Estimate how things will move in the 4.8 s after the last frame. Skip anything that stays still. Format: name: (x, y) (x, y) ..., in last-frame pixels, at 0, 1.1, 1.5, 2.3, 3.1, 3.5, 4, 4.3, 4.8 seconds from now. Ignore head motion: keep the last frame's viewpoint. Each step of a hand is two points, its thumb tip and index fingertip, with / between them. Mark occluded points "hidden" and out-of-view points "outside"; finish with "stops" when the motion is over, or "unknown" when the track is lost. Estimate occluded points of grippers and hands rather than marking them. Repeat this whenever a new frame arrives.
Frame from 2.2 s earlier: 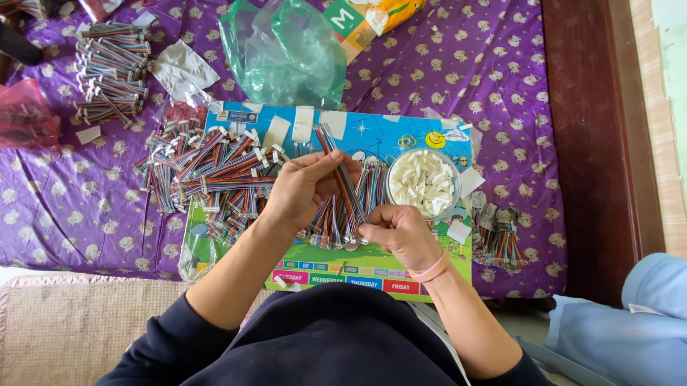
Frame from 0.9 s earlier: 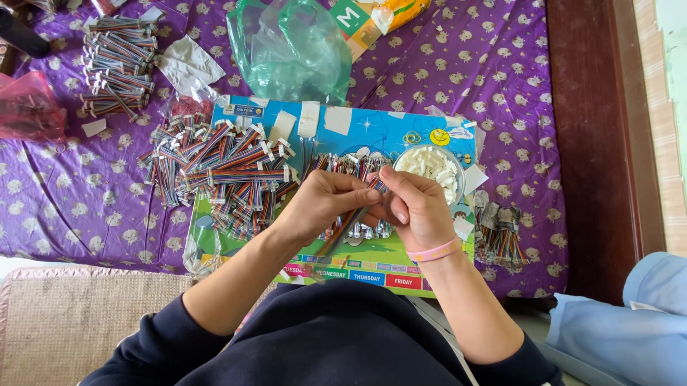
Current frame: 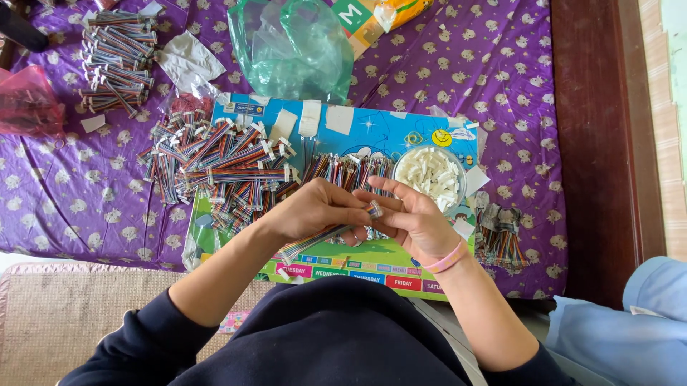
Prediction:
multicolored ribbon cable: (327, 233) (316, 232) (317, 231) (313, 227) (313, 240) (319, 233) (318, 231) (320, 226) (321, 219)
left hand: (370, 218)/(373, 220) (361, 232)/(365, 233) (362, 233)/(366, 234) (359, 230)/(361, 232) (365, 230)/(367, 241) (361, 228)/(359, 247) (355, 229)/(354, 246) (357, 215)/(356, 228) (358, 215)/(348, 231)
right hand: (374, 214)/(369, 182) (382, 223)/(373, 218) (384, 221)/(375, 216) (377, 224)/(372, 220) (375, 225)/(374, 221) (370, 228)/(368, 224) (372, 232)/(366, 222) (368, 227)/(365, 219) (368, 223)/(369, 216)

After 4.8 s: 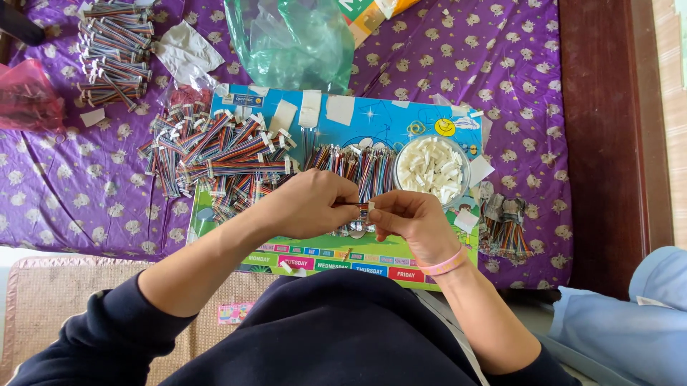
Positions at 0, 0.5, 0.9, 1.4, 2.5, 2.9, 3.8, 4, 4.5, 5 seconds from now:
multicolored ribbon cable: (320, 211) (321, 204) (316, 181) hidden hidden hidden hidden hidden hidden hidden
multicolored ribbon cable: hidden hidden hidden hidden (351, 174) (364, 158) (374, 135) (367, 136) (356, 167) (355, 215)
small white plastic connector: (370, 208) (370, 196) (358, 175) hidden hidden hidden hidden hidden hidden hidden
left hand: (357, 206)/(348, 223) (358, 202)/(342, 214) (349, 181)/(348, 193) (334, 191)/(328, 194) (362, 184)/(355, 185) (371, 175)/(363, 177) (381, 179)/(387, 195) (381, 181)/(387, 185) (348, 117)/(360, 121) (390, 185)/(390, 189)
right hand: (369, 215)/(369, 208) (370, 203)/(369, 196) (368, 182)/(364, 180) (406, 173)/(417, 162) (438, 153)/(428, 149) (372, 189)/(370, 197) (380, 192)/(380, 197) (377, 196)/(377, 203) (371, 215)/(368, 217) (384, 157)/(390, 182)

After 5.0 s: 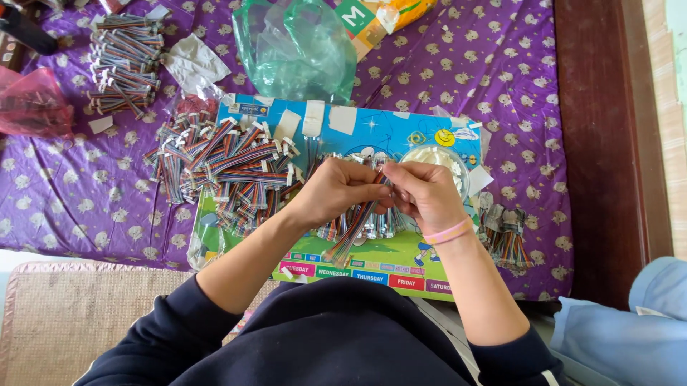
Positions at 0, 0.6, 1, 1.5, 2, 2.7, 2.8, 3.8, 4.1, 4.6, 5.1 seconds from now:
multicolored ribbon cable: (357, 220) (356, 218) (352, 216) (349, 215) (346, 203) (340, 216) (340, 214) (323, 215) stops
handful of white plastic connectors: hidden hidden hidden hidden hidden (406, 216) (404, 219) (419, 220) (421, 220) hidden hidden
left hand: (391, 191)/(391, 195) (387, 194)/(383, 197) (381, 193)/(377, 197) (378, 194)/(375, 197) (377, 182)/(378, 187) (377, 201)/(380, 206) (375, 197)/(379, 202) (366, 212)/(368, 216) (367, 210)/(371, 212) (365, 209)/(367, 211) (363, 211)/(367, 217)
right hand: (386, 164)/(392, 189) (387, 162)/(398, 195) (390, 167)/(395, 195) (393, 163)/(400, 203) (387, 155)/(385, 188) (386, 194)/(377, 182) (384, 200)/(378, 189) (387, 201)/(380, 197) (390, 203)/(380, 196) (385, 203)/(379, 199) (373, 207)/(371, 202)

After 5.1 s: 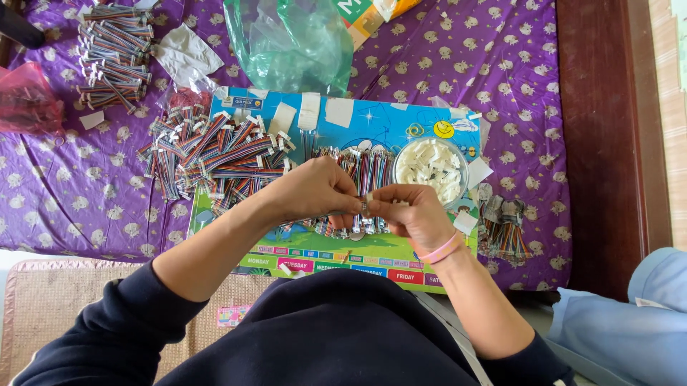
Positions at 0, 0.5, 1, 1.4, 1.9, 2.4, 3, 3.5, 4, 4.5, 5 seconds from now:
multicolored ribbon cable: (319, 212) (316, 212) (323, 200) (243, 177) stops
multicolored ribbon cable: hidden hidden hidden hidden hidden (352, 206) (368, 160) (367, 168) (358, 212) (353, 216) (346, 212)
small white plastic connector: (369, 199) (367, 204) (371, 193) (283, 174) stops
left hand: (360, 209)/(364, 215) (356, 211)/(359, 227) (360, 195)/(358, 203) (270, 158)/(263, 139) (351, 208)/(343, 220) (363, 204)/(359, 211) (379, 186)/(382, 199) (379, 159)/(386, 166) (394, 181)/(396, 184) (389, 189)/(389, 193) (386, 185)/(389, 188)
right hand: (370, 204)/(368, 199) (364, 207)/(363, 201) (369, 196)/(371, 191) (415, 169)/(402, 178) (387, 196)/(383, 204) (360, 223)/(376, 245) (369, 213)/(372, 217) (372, 220)/(372, 226) (395, 158)/(390, 176) (388, 161)/(383, 171) (390, 159)/(385, 172)

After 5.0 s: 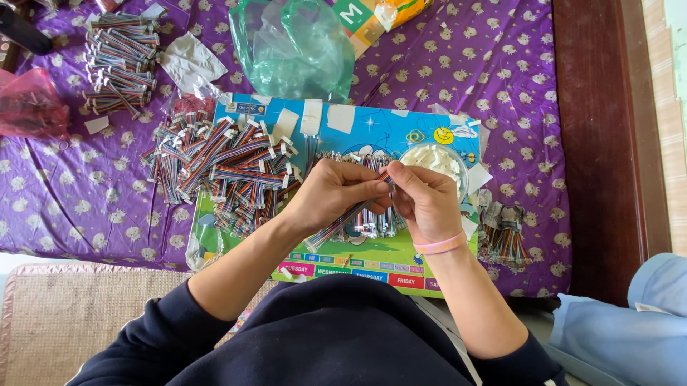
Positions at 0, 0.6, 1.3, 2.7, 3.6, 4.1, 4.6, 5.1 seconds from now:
multicolored ribbon cable: (349, 213) (342, 226) (328, 224) (323, 218) (331, 210) (329, 211) (334, 207) (327, 205)
left hand: (388, 187)/(391, 191) (381, 211)/(382, 218) (372, 216)/(375, 218) (371, 217)/(373, 216) (377, 198)/(375, 216) (367, 182)/(367, 198) (371, 198)/(366, 211) (360, 199)/(355, 211)
right hand: (392, 162)/(387, 175) (389, 190)/(388, 190) (392, 206)/(382, 200) (383, 213)/(379, 207) (384, 201)/(382, 196) (388, 201)/(385, 197) (390, 197)/(389, 193) (377, 198)/(377, 194)

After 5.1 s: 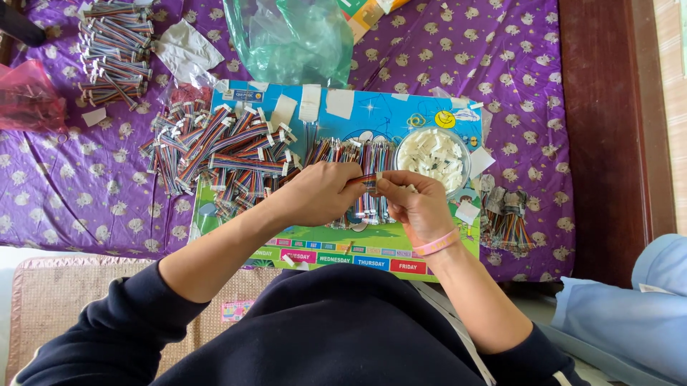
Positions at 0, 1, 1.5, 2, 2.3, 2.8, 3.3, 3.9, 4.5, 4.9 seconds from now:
multicolored ribbon cable: (327, 190) (317, 188) (322, 177) (320, 182) (318, 182) (237, 118) stops
multicolored ribbon cable: hidden hidden hidden hidden hidden hidden (360, 174) (375, 144) (362, 148) (359, 155)
small white plastic connector: (379, 179) (366, 178) (374, 170) (379, 179) (375, 176) (273, 108) stops
left hand: (361, 183)/(356, 195) (354, 180)/(349, 194) (360, 174)/(360, 171) (363, 179)/(366, 182) (365, 180)/(366, 180) (357, 199)/(340, 193) (361, 198)/(353, 200) (382, 193)/(377, 206) (377, 158)/(384, 166) (351, 105)/(362, 112)
right hand: (378, 182)/(378, 178) (370, 181)/(367, 178) (368, 174)/(358, 192) (381, 165)/(378, 190) (378, 167)/(376, 188) (417, 152)/(402, 153) (369, 195)/(364, 212) (385, 196)/(378, 197) (379, 203)/(378, 204) (379, 207)/(380, 212)

